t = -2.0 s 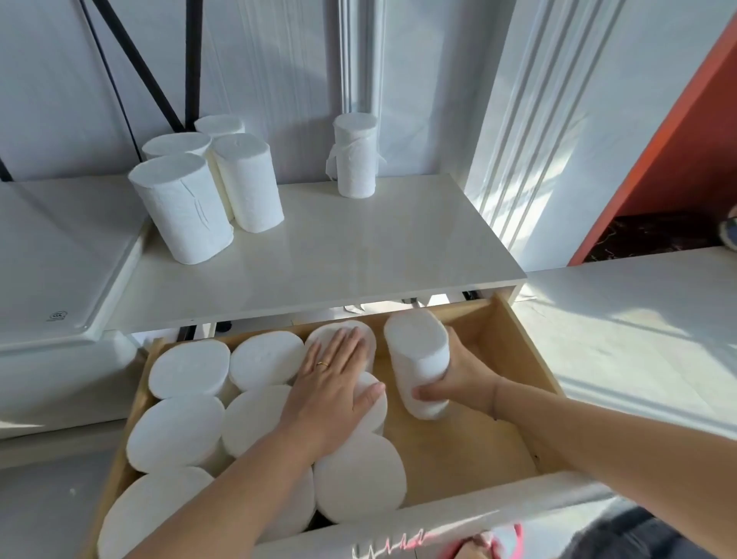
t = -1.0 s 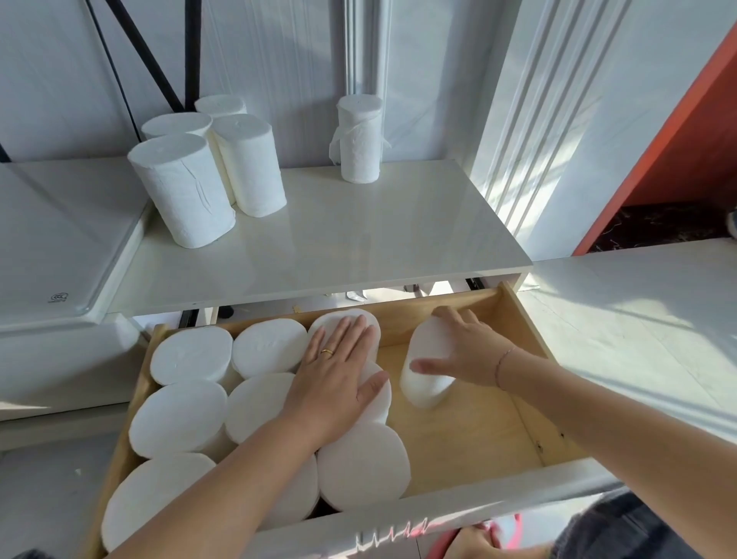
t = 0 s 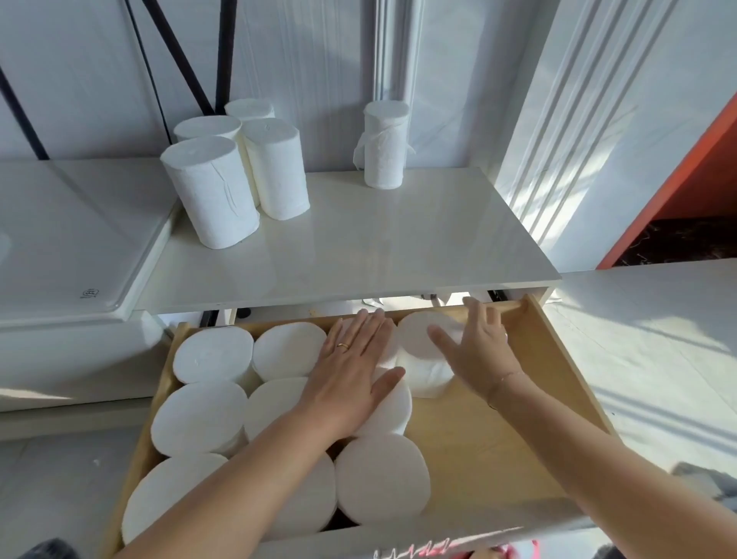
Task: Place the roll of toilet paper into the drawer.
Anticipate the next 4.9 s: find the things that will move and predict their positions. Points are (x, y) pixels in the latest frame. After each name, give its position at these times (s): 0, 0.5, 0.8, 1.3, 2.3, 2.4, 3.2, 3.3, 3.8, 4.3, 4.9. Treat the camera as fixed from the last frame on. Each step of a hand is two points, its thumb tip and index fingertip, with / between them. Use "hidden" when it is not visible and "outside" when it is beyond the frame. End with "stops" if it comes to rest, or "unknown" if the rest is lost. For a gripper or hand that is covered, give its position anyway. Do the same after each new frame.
white toilet paper roll: (212, 192) (212, 192) (207, 190) (223, 207) (510, 361) (500, 359) (495, 383) (494, 406) (444, 406) (445, 406) (444, 400)
left hand: (399, 361)/(390, 311) (265, 315)/(242, 274) (264, 320)/(242, 279) (264, 322)/(241, 281) (421, 370)/(411, 323) (421, 371)/(412, 322) (427, 373)/(419, 323) (427, 374)/(418, 324) (428, 379)/(418, 323) (432, 386)/(433, 337) (444, 409)/(434, 340)
right hand: (430, 326)/(459, 300) (220, 236)/(275, 190) (180, 208)/(245, 155) (196, 222)/(243, 172) (501, 390)/(509, 309) (491, 388)/(504, 313) (486, 350)/(497, 335) (489, 369)/(499, 371) (450, 382)/(445, 382) (458, 440)/(447, 365) (464, 430)/(454, 397)

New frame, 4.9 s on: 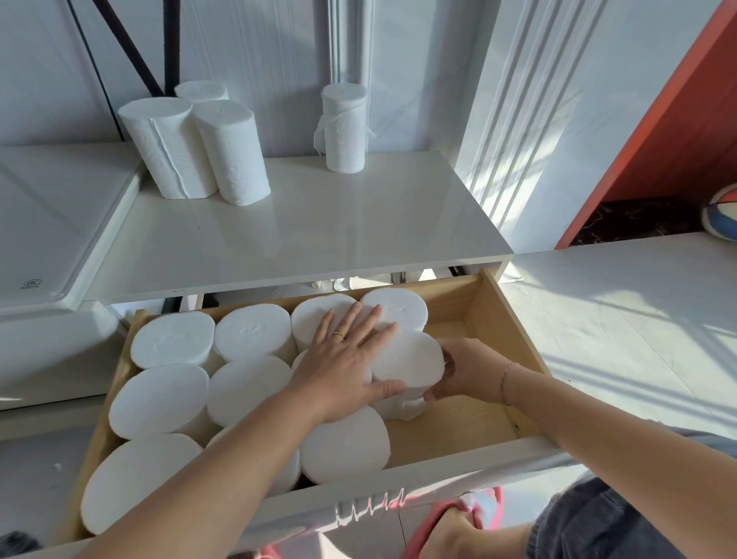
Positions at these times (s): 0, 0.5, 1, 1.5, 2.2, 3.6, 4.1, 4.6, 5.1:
white toilet paper roll: (233, 153) (233, 153) (233, 153) (229, 151) (446, 233) (484, 369) (442, 426) (428, 428) (423, 416)
left hand: (404, 379)/(395, 316) (402, 379)/(394, 315) (281, 282)/(263, 243) (275, 282)/(262, 258) (341, 316)/(325, 273) (417, 387)/(411, 318) (421, 378)/(409, 315) (416, 368)/(405, 309) (373, 250)/(357, 212)
right hand: (426, 399)/(417, 369) (404, 362)/(416, 383) (258, 191)/(299, 165) (210, 141)/(249, 117) (441, 240)/(477, 196) (458, 346)/(458, 325) (454, 411)/(456, 420) (435, 391)/(463, 404) (370, 171)/(404, 154)

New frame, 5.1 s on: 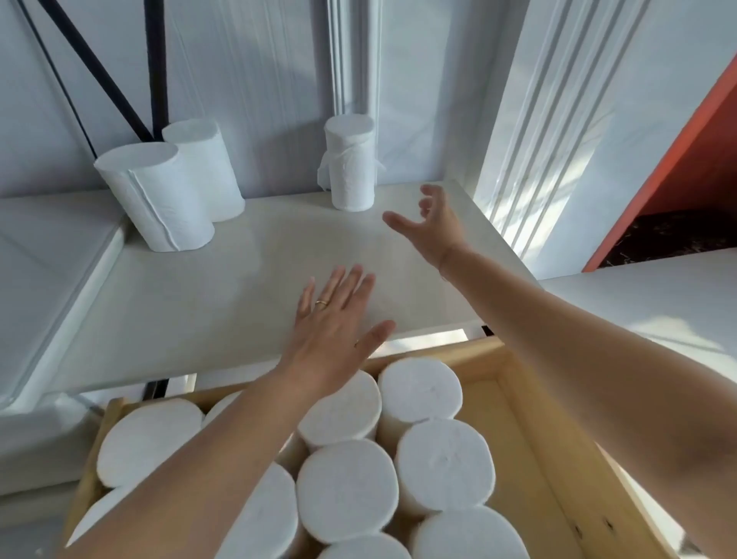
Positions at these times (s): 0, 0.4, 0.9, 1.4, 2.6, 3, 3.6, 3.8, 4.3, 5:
toilet paper roll with loose sheet: (351, 163) (350, 162) (352, 161) (406, 221) (489, 383) (489, 390) hidden hidden hidden hidden
toilet paper roll with vertical seam: (155, 197) (155, 197) (155, 197) (155, 197) (155, 197) (155, 197) (155, 197) (155, 197) (133, 202) (257, 270)
left hand: (391, 318)/(369, 266) (373, 300)/(358, 256) (373, 299)/(358, 258) (374, 305)/(357, 270) (479, 375)/(470, 331) (471, 397)/(456, 341) (215, 324)/(197, 278) (217, 322)/(199, 283) (211, 326)/(205, 290) (226, 329)/(216, 299)
right hand: (382, 216)/(419, 191) (332, 174)/(382, 142) (332, 156)/(377, 125) (394, 226)/(419, 185) (492, 379)/(485, 386) (495, 381)/(510, 376) (211, 268)/(259, 217) (168, 228)/(220, 188) (130, 221)/(171, 189) (272, 297)/(274, 245)

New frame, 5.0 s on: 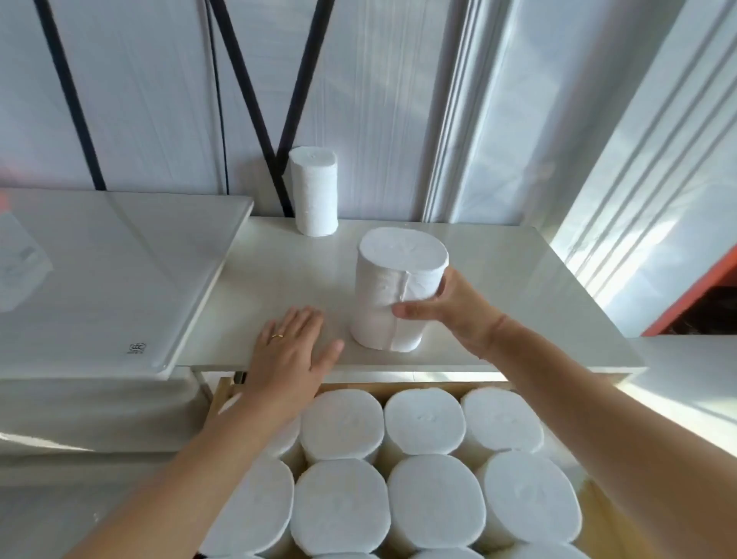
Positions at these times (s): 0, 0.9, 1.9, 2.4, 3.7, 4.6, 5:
toilet paper roll with vertical seam: (396, 289) (664, 518) (638, 523) stops
white toilet paper roll: (313, 191) (313, 191) (313, 191) (313, 191) (576, 401) outside outside
left hand: (337, 337)/(321, 307) (661, 509)/(609, 419) (402, 356)/(386, 303) (341, 308)/(320, 270) (572, 354)/(568, 344) outside/(704, 473) outside/(717, 505)
right hand: (391, 315)/(389, 267) (643, 483)/(610, 445) (434, 311)/(459, 279) (305, 214)/(351, 189) (579, 416)/(549, 343) outside/(701, 459) outside/(708, 489)

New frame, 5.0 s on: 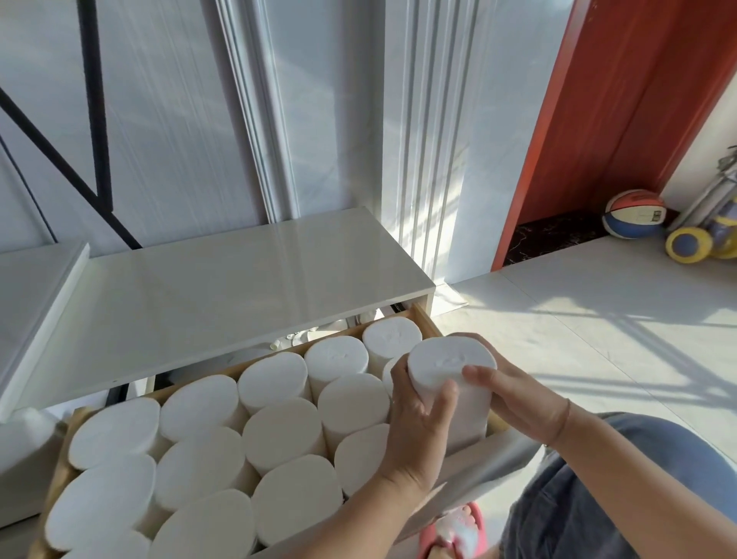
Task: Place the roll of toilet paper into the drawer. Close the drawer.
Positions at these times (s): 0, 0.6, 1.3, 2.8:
white toilet paper roll: (453, 390) (446, 434) (442, 442) hidden
wooden drawer with white front: (283, 443) (283, 443) (283, 443) (286, 371)
left hand: (457, 384)/(431, 350) (431, 421)/(426, 393) (289, 497)/(276, 459) (261, 359)/(238, 321)
right hand: (457, 365)/(438, 345) (448, 426)/(453, 402) (306, 505)/(332, 460) (266, 355)/(283, 308)

